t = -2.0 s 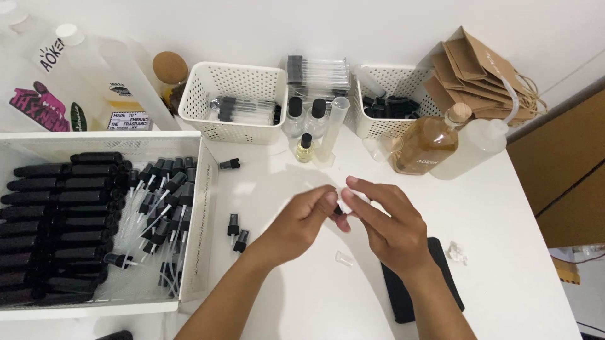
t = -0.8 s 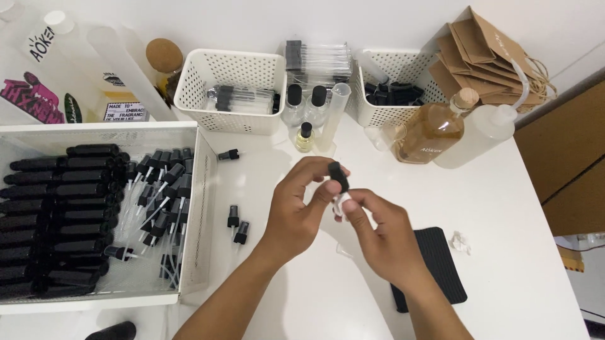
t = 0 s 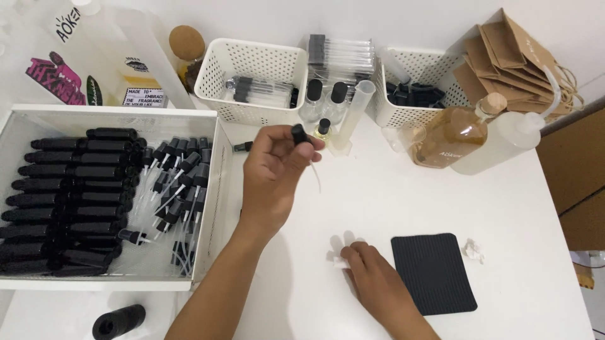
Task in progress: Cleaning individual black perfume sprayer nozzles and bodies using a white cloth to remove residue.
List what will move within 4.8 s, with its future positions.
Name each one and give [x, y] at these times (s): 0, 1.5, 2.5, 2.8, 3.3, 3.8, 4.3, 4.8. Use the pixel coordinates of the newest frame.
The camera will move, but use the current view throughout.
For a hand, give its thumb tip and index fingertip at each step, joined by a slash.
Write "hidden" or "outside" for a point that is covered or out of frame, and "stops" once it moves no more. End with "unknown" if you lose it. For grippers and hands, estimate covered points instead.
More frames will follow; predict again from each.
crumpled white cloth: hidden [411, 203] [370, 239] [372, 240] [373, 242] [379, 236] [407, 190] [414, 175]
black sprayer nozzle with tube: [301, 137] [319, 179] hidden hidden hidden hidden hidden hidden
black sprayer nozzle with tube: hidden hidden [215, 309] [235, 294] [275, 266] [321, 234] [387, 174] [357, 160]
small clear plastic cap: hidden hidden hidden hidden hidden [325, 239] [396, 178] [356, 154]
left hand: [308, 146]/[300, 136] [316, 166]/[326, 171] [185, 179]/[161, 185] [253, 286]/[231, 285] [215, 298]/[230, 290] [306, 216]/[301, 217] [350, 192]/[338, 200] [361, 173]/[360, 161]
right hand: [349, 268]/[345, 253] [390, 194]/[385, 211] [355, 242]/[354, 240] [358, 242]/[356, 242] [359, 244]/[355, 243] [360, 234]/[370, 246] [399, 184]/[390, 173] [409, 185]/[423, 166]

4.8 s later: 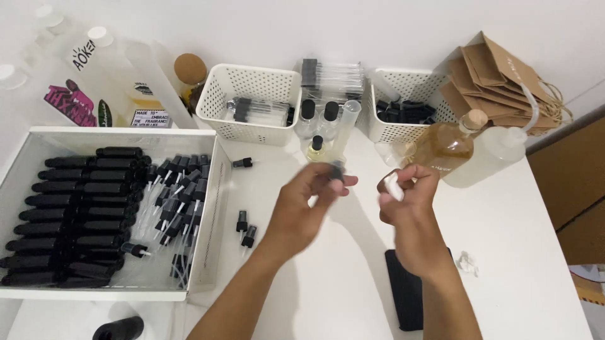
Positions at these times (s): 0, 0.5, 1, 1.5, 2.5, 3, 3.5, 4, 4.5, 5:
crumpled white cloth: [393, 187] [357, 177] [345, 178] [353, 188] [356, 212] [350, 199] [345, 189] [394, 166] [327, 210] [343, 203]
black sprayer nozzle with tube: [336, 174] [304, 174] [306, 181] [309, 183] [310, 186] [303, 182] [295, 177] [312, 174] [311, 178] [233, 156]
small clear plastic cap: [337, 168] [300, 170] [302, 174] [304, 176] [307, 179] [297, 175] [289, 171] [303, 169] [304, 174] [216, 153]
left hand: [340, 186]/[341, 174] [316, 181]/[316, 174] [349, 194]/[316, 180] [334, 192]/[318, 184] [345, 207]/[323, 190] [339, 189]/[311, 180] [330, 179]/[302, 176] [308, 167]/[319, 170] [310, 183]/[321, 180] [215, 149]/[227, 143]
right hand: [388, 196]/[402, 179] [373, 182]/[357, 175] [351, 198]/[361, 180] [376, 184]/[385, 176] [375, 181]/[378, 170] [355, 188]/[346, 187] [367, 195]/[355, 169] [392, 164]/[402, 169] [331, 204]/[325, 207] [354, 196]/[344, 197]

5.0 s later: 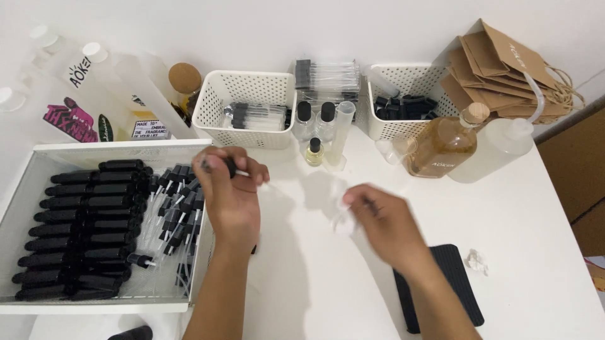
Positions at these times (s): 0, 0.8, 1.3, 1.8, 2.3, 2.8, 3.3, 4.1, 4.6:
crumpled white cloth: [342, 208] [355, 181] [347, 187] [358, 198] [393, 188] hidden hidden [360, 221] [389, 199]
black sprayer nozzle with tube: [225, 167] [352, 184] [340, 187] [347, 203] [342, 186] [347, 215] [353, 249] [342, 212] [360, 217]
small clear plastic cap: [208, 165] [357, 182] [355, 182] [353, 183] [351, 184] hidden hidden hidden hidden
left hand: [207, 162]/[219, 155] [335, 190]/[340, 183] [334, 192]/[342, 177] [345, 204]/[343, 212] [339, 189]/[338, 178] [362, 214]/[351, 198] [359, 261]/[346, 256] [333, 208]/[345, 215] [348, 215]/[350, 218]
right hand: [353, 200]/[343, 201] [351, 192]/[353, 183] [353, 191]/[354, 167] [365, 191]/[356, 191] [408, 182]/[388, 166] [361, 189]/[364, 221] [366, 231]/[380, 252] [346, 232]/[349, 244] [416, 200]/[382, 175]

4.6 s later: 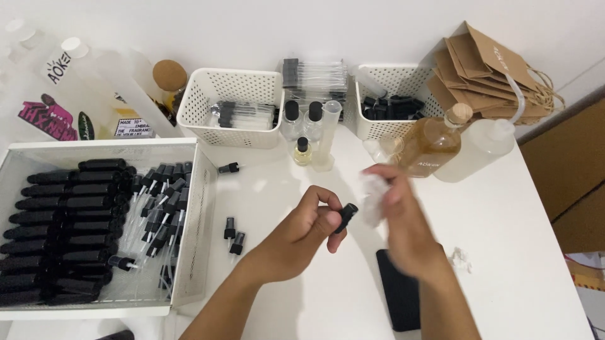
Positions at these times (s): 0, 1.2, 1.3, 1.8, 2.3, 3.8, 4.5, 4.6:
crumpled white cloth: [372, 198] [352, 223] [356, 224] [362, 203] hidden [370, 214] [393, 205] [406, 200]
black sprayer nozzle with tube: [345, 216] [334, 217] [334, 217] [329, 201] [296, 176] [343, 214] [289, 193] [209, 181]
small clear plastic cap: hidden hidden hidden hidden hidden [343, 200] [285, 185] [201, 172]
left hand: [333, 215]/[334, 218] [338, 218]/[326, 218] [338, 218]/[325, 209] [332, 220]/[320, 186] [284, 175]/[307, 174] [332, 221]/[339, 181] [284, 212]/[285, 170] [215, 203]/[194, 158]
right hand: [398, 200]/[367, 175] [349, 222]/[335, 213] [349, 222]/[339, 210] [360, 192]/[352, 192] [344, 230]/[344, 223] [353, 226]/[355, 186] [369, 212]/[382, 170] [382, 204]/[395, 164]

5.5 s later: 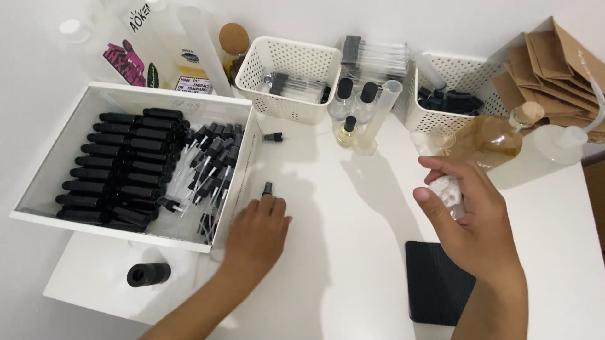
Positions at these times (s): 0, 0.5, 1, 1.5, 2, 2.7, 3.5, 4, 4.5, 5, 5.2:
crumpled white cloth: [446, 194] [450, 193] [451, 183] [422, 163] [396, 171] [392, 178] [397, 170] [405, 188] [419, 187] [412, 179] [427, 164]
black sprayer nozzle with tube: [293, 195] [299, 193] [350, 149] [387, 164] [387, 170] [383, 166] [386, 167] [394, 178] [374, 140] [366, 136] [366, 140]
small clear plastic cap: [297, 191] [302, 189] [347, 139] [391, 158] hidden hidden hidden hidden [375, 133] [360, 130] [360, 134]
left hand: [286, 219]/[277, 208] [298, 202]/[298, 180] [342, 155]/[352, 127] [385, 180]/[384, 153] [370, 173]/[379, 162] [372, 170]/[373, 168] [378, 180]/[383, 167] [381, 177]/[386, 177] [367, 154]/[374, 141] [365, 156]/[364, 144] [365, 158]/[362, 146]
right hand: [420, 192]/[425, 164] [425, 190]/[428, 162] [454, 200]/[439, 162] [424, 166]/[430, 152] [429, 168]/[394, 156] [393, 180]/[386, 169] [398, 176]/[391, 158] [402, 177]/[391, 185] [428, 171]/[410, 159] [401, 187]/[401, 159] [432, 189]/[428, 142]

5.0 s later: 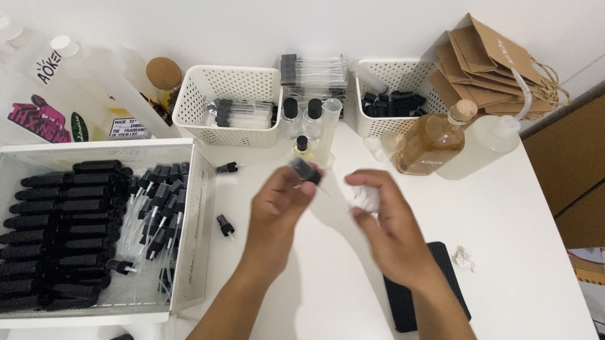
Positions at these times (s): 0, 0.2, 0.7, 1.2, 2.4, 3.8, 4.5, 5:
crumpled white cloth: [365, 199] [377, 181] [342, 212] [367, 202] [506, 235] [371, 196] [366, 213] [391, 188]
black sprayer nozzle with tube: [306, 171] [307, 174] [322, 186] [223, 153] [378, 294] [351, 206] [351, 205] [348, 196]
small clear plastic cap: [299, 165] [301, 168] [313, 176] [212, 152] hidden hidden hidden hidden
left hand: [313, 187]/[311, 171] [314, 187]/[310, 174] [324, 199]/[330, 186] [239, 161]/[226, 155] [360, 295]/[370, 288] [356, 217]/[347, 203] [340, 209]/[339, 222] [337, 210]/[337, 198]
right hand: [356, 209]/[350, 181] [387, 205]/[374, 159] [337, 214]/[337, 198] [369, 189]/[362, 181] [548, 226]/[511, 234] [388, 209]/[376, 168] [358, 219]/[357, 200] [398, 190]/[404, 183]

